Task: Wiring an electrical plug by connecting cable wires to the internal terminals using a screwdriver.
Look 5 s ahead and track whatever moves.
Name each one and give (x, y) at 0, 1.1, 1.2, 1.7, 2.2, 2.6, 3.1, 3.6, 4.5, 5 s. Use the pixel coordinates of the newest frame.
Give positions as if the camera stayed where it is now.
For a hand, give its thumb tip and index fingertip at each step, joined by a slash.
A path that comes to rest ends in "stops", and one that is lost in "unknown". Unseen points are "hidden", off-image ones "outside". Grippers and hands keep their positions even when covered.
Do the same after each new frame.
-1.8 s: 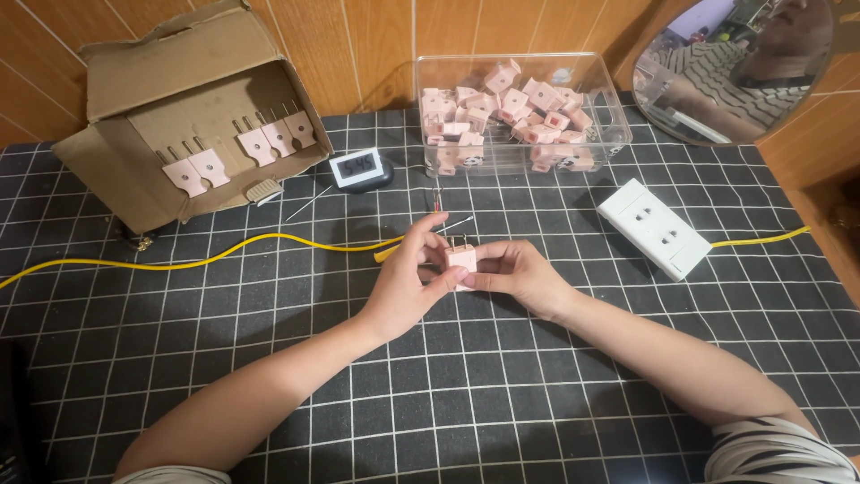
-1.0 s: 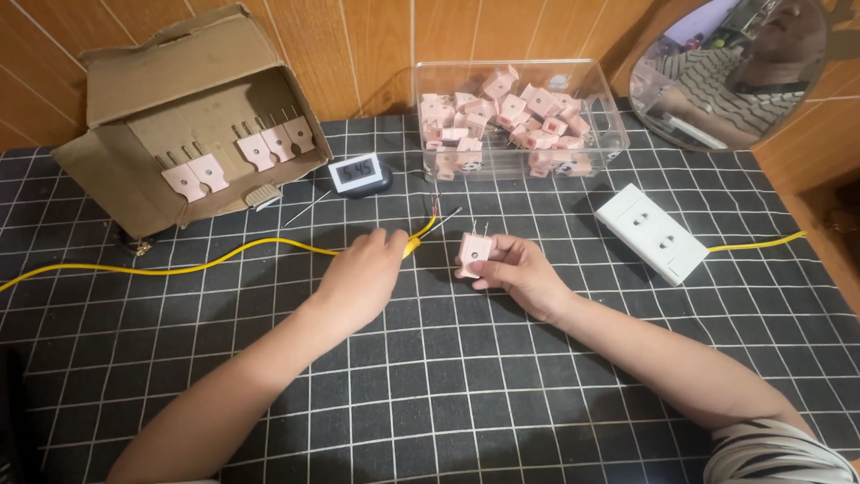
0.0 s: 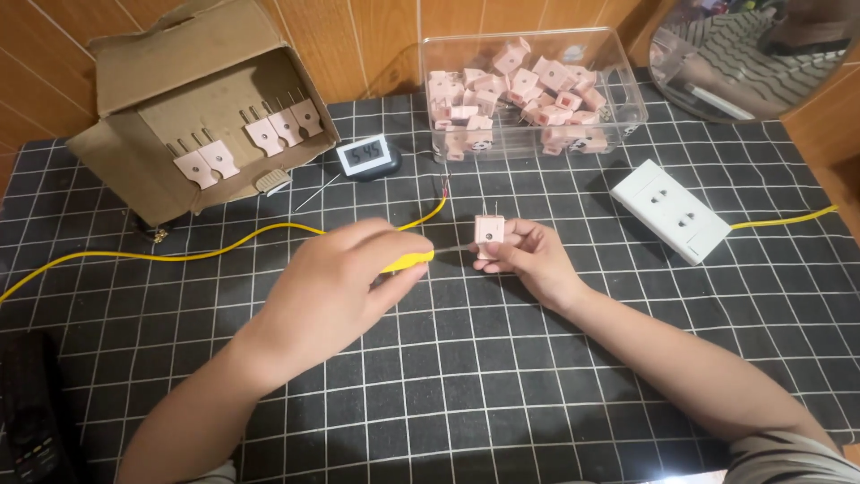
pink two-pin plug: (489, 234) (488, 233) (491, 232) (489, 231) (489, 232) (488, 232) (489, 232) (487, 235) (486, 236) (538, 203)
yellow-handled screwdriver: (425, 257) (446, 253) (448, 251) (445, 252) (445, 249) (445, 249) (446, 248) (446, 252) (441, 249) (447, 237)
left hand: (416, 268)/(429, 253) (450, 269)/(451, 257) (450, 265)/(449, 250) (447, 264)/(450, 243) (445, 258)/(447, 247) (442, 256)/(444, 241) (450, 260)/(458, 242) (447, 265)/(458, 250) (437, 251)/(441, 228) (428, 222)/(450, 227)
right hand: (485, 246)/(486, 239) (481, 245)/(488, 238) (482, 243)/(489, 237) (481, 243)/(489, 237) (481, 245)/(489, 238) (480, 245)/(488, 237) (479, 245)/(487, 238) (479, 247)/(487, 240) (480, 248)/(487, 241) (525, 219)/(549, 197)

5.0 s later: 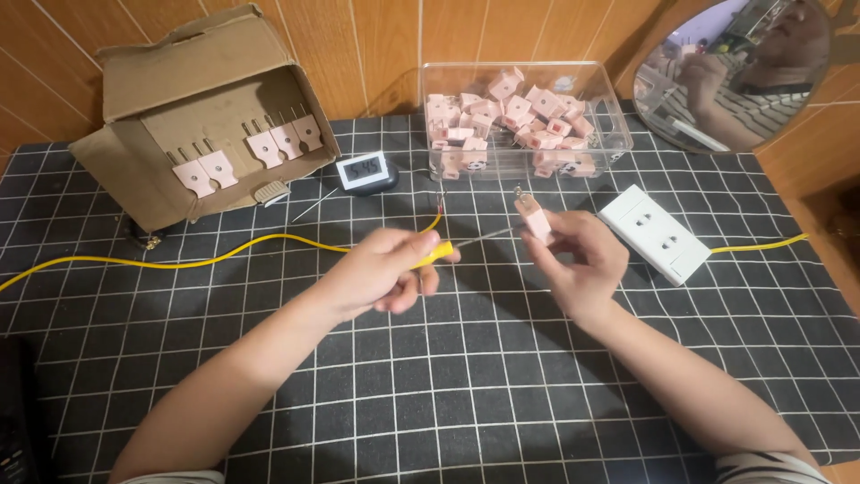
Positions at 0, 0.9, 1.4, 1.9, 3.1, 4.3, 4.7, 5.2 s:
pink two-pin plug: (533, 219) (530, 229) (542, 249) (517, 245) (477, 279) (466, 269) (464, 271) (468, 279)
yellow-handled screwdriver: (446, 249) (452, 268) (457, 293) (453, 269) stops
left hand: (429, 233)/(449, 240) (447, 279)/(462, 253) (456, 275)/(480, 307) (449, 279)/(457, 261) (466, 290)/(472, 259) (464, 286)/(454, 254) (463, 286)/(453, 255) (469, 293)/(466, 271)
right hand: (521, 234)/(544, 214) (526, 249)/(545, 236) (539, 261)/(553, 246) (513, 256)/(526, 249) (479, 277)/(472, 268) (480, 281)/(479, 259) (475, 286)/(475, 266) (477, 279)/(463, 257)

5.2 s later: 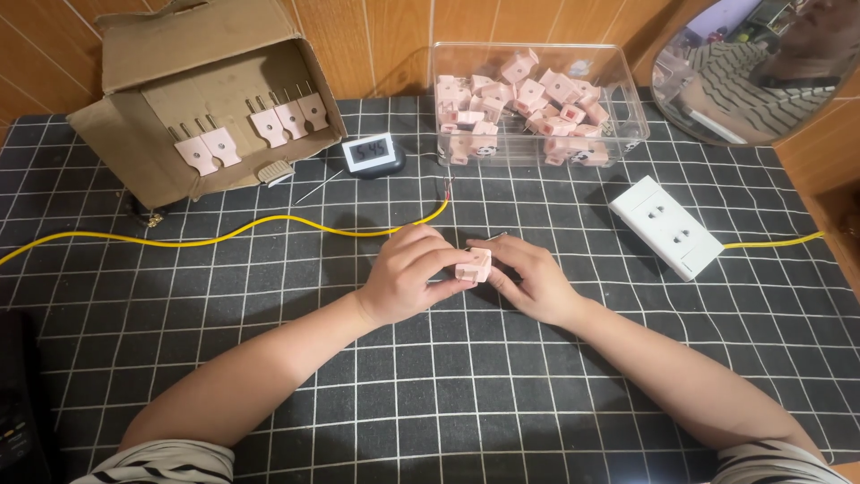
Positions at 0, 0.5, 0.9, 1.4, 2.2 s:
left hand: (475, 279)/(473, 257) (473, 276)/(472, 254) (463, 264)/(470, 244) (478, 285)/(483, 251) (466, 272)/(480, 249)
right hand: (484, 265)/(470, 243) (480, 269)/(472, 250) (485, 274)/(478, 253) (478, 285)/(485, 262) (479, 286)/(490, 255)

